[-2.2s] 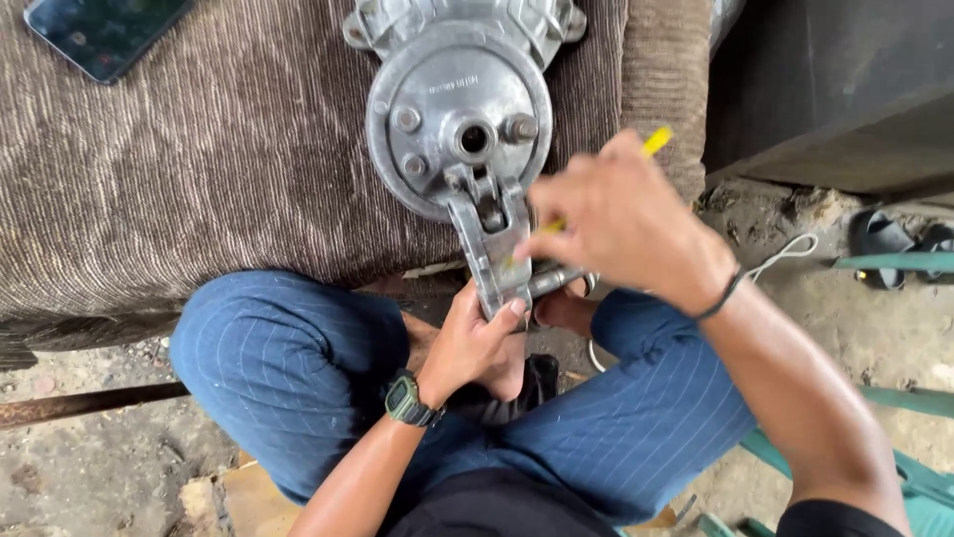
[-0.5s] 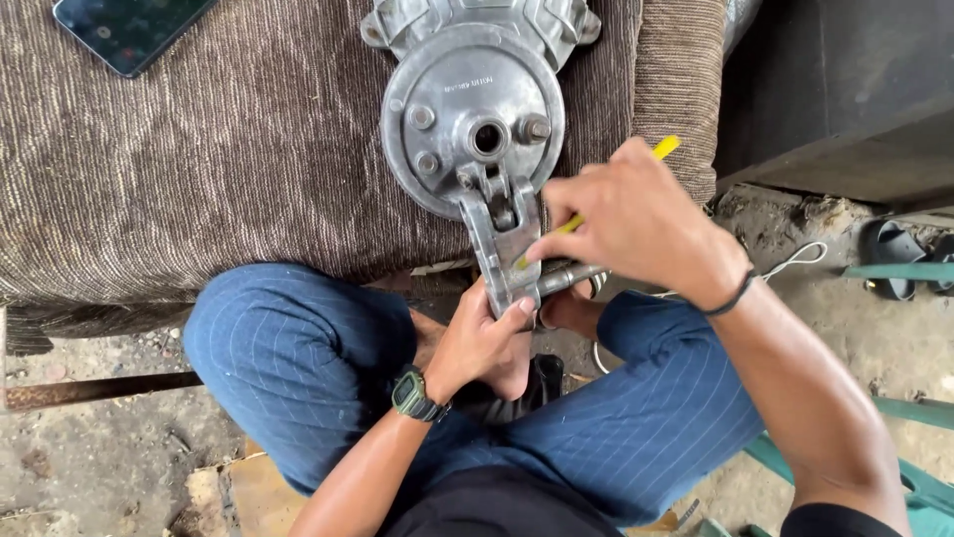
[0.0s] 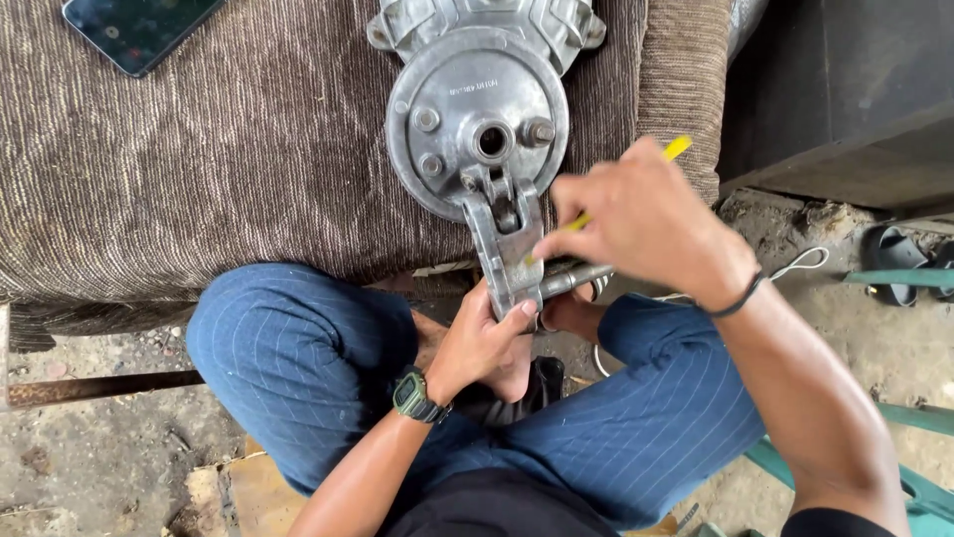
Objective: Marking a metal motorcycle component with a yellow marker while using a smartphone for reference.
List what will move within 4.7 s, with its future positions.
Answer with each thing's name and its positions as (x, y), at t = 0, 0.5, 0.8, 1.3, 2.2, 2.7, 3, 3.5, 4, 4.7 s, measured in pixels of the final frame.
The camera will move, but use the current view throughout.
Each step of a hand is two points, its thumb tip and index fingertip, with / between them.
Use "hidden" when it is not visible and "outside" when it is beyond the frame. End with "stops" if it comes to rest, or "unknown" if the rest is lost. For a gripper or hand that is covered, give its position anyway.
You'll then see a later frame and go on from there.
yellow marker: (607, 201) (593, 214) (609, 195) (600, 206) (598, 215) (609, 202) (594, 223) (599, 213) (610, 206) (607, 199)
left hand: (534, 301)/(536, 277) (534, 301)/(535, 285) (534, 301)/(536, 278) (534, 302)/(535, 281) (534, 303)/(534, 281) (535, 302)/(534, 286) (535, 302)/(536, 280) (535, 303)/(534, 281) (534, 304)/(533, 290) (535, 302)/(536, 298)

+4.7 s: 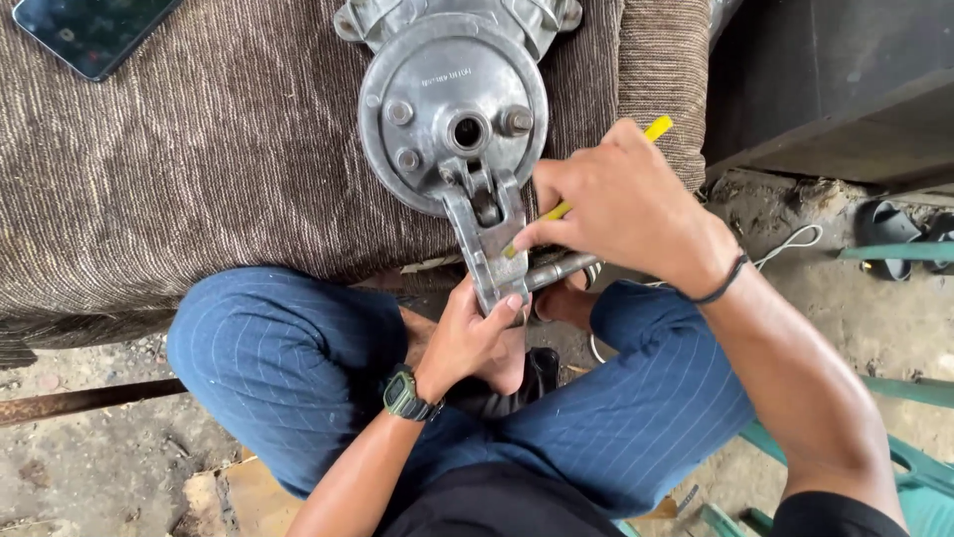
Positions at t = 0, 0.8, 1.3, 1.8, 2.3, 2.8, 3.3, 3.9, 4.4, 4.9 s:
yellow marker: (587, 188) (589, 185) (584, 187) (575, 200) (567, 215) (564, 228) (568, 223) (572, 211) (564, 230) (575, 222)
left hand: (520, 295)/(521, 290) (521, 297)/(521, 279) (520, 298)/(521, 277) (519, 296)/(520, 272) (518, 298)/(519, 274) (519, 299)/(519, 267) (518, 299)/(515, 261) (521, 298)/(515, 264) stops
right hand: (503, 259)/(548, 229) (508, 256)/(553, 224) (506, 261)/(551, 226) (505, 268)/(548, 230) (504, 278)/(546, 235) (502, 282)/(542, 239) (503, 271)/(550, 231) (508, 272)/(549, 235) (501, 283)/(538, 242) (508, 271)/(553, 231)

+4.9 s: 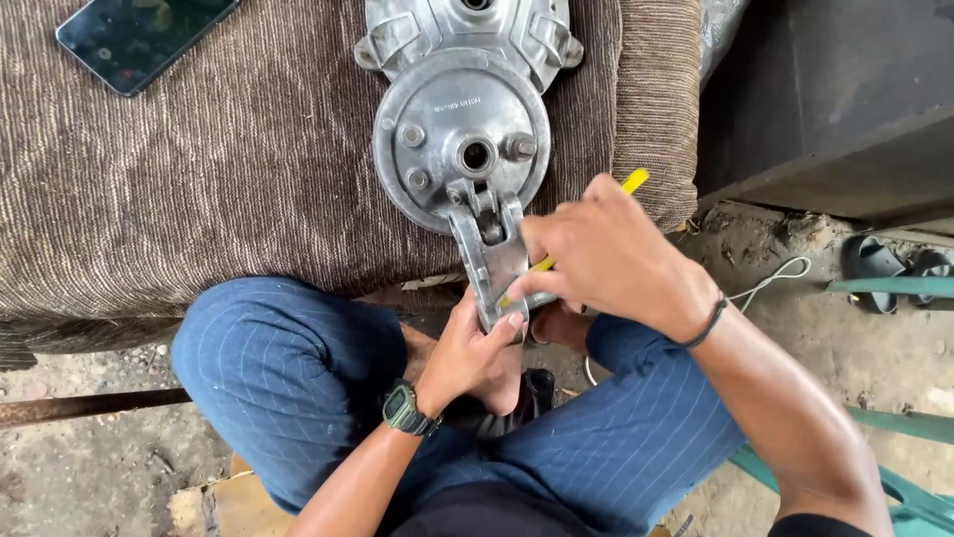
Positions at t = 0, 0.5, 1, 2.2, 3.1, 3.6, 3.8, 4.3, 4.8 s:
yellow marker: (572, 239) (579, 227) (595, 210) (572, 230) (594, 207) (575, 213) (567, 223) (567, 238) (567, 234)
left hand: (516, 318)/(509, 284) (517, 314)/(511, 279) (515, 313)/(509, 277) (516, 317)/(511, 286) (521, 319)/(504, 283) (545, 372)/(531, 326) (549, 353)/(531, 308) (551, 316)/(528, 296) (548, 316)/(546, 292)

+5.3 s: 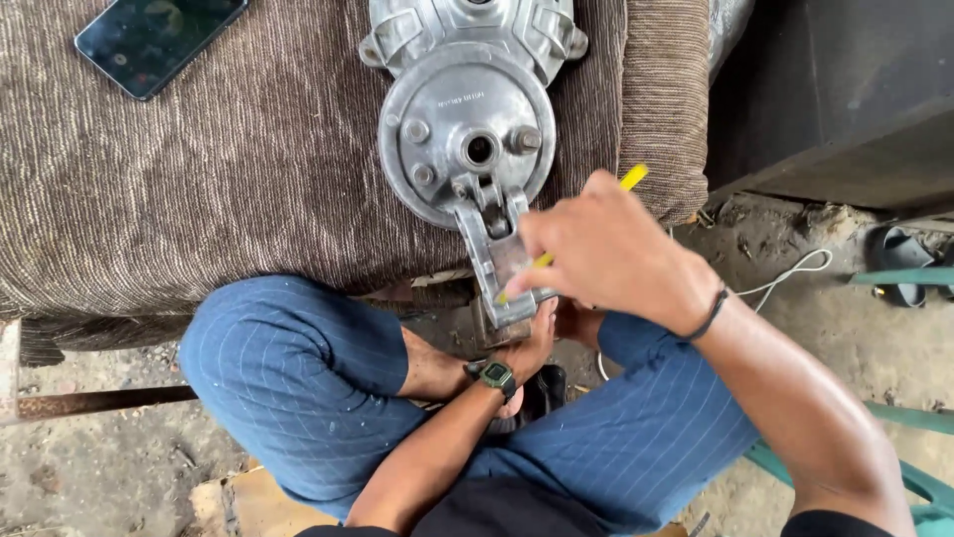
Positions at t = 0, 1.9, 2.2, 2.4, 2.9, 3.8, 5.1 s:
yellow marker: (572, 234) (576, 211) (572, 210) (566, 223) (575, 224) (558, 241) (572, 239)
left hand: (563, 312)/(559, 295) (520, 296)/(518, 284) (537, 298)/(541, 288) (531, 299)/(536, 289) (548, 295)/(557, 298) (622, 373)/(624, 384) (621, 374)/(622, 373)
right hand: (505, 296)/(542, 265) (509, 274)/(549, 240) (501, 271)/(543, 236) (498, 274)/(540, 241) (511, 273)/(549, 242) (498, 288)/(538, 256) (510, 290)/(549, 254)

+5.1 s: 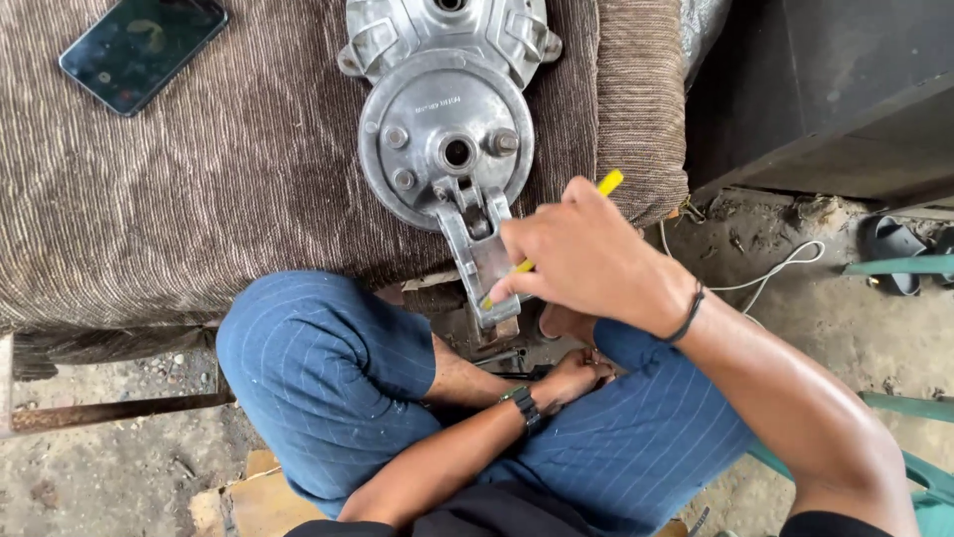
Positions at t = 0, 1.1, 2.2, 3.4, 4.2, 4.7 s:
yellow marker: (552, 240) (549, 236) (547, 230) (565, 208) (560, 219) (551, 242)
left hand: (613, 373)/(615, 372) (588, 421)/(563, 425) (515, 286)/(458, 250) (528, 301)/(460, 248) stops
right hand: (492, 292)/(530, 255) (492, 289)/(534, 259) (486, 280)/(526, 243) (491, 271)/(534, 243) (498, 275)/(539, 243) (489, 289)/(528, 261)

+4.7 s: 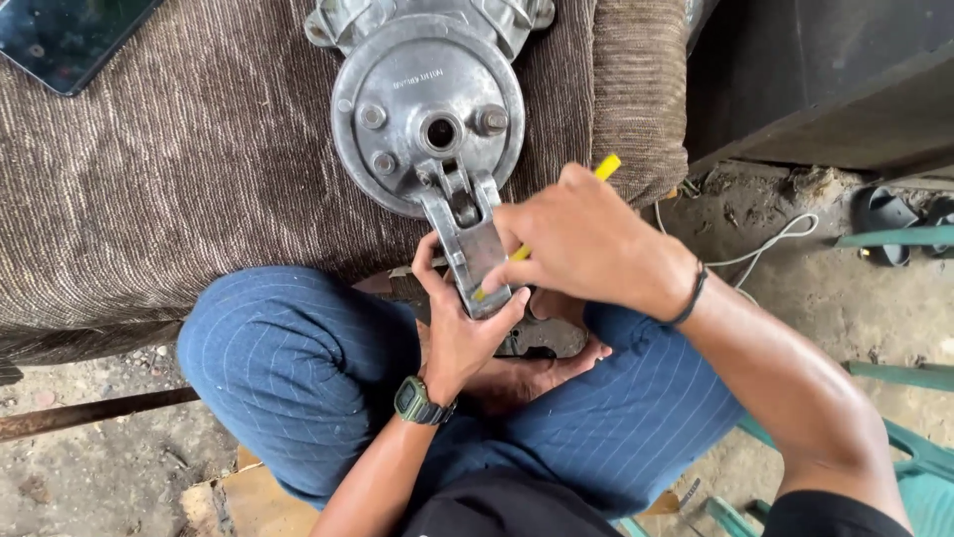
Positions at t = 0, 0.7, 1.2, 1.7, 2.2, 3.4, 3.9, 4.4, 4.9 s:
yellow marker: (547, 228) (567, 191) (566, 183) (553, 207) (543, 223) (573, 173) (551, 214) (552, 224) (575, 188)
right hand: (482, 281)/(522, 248) (487, 259)/(537, 223) (481, 254)/(527, 223) (490, 270)/(527, 238) (480, 275)/(523, 238) (494, 240)/(542, 213) (485, 270)/(533, 236) (483, 270)/(525, 243) (495, 253)/(540, 218)

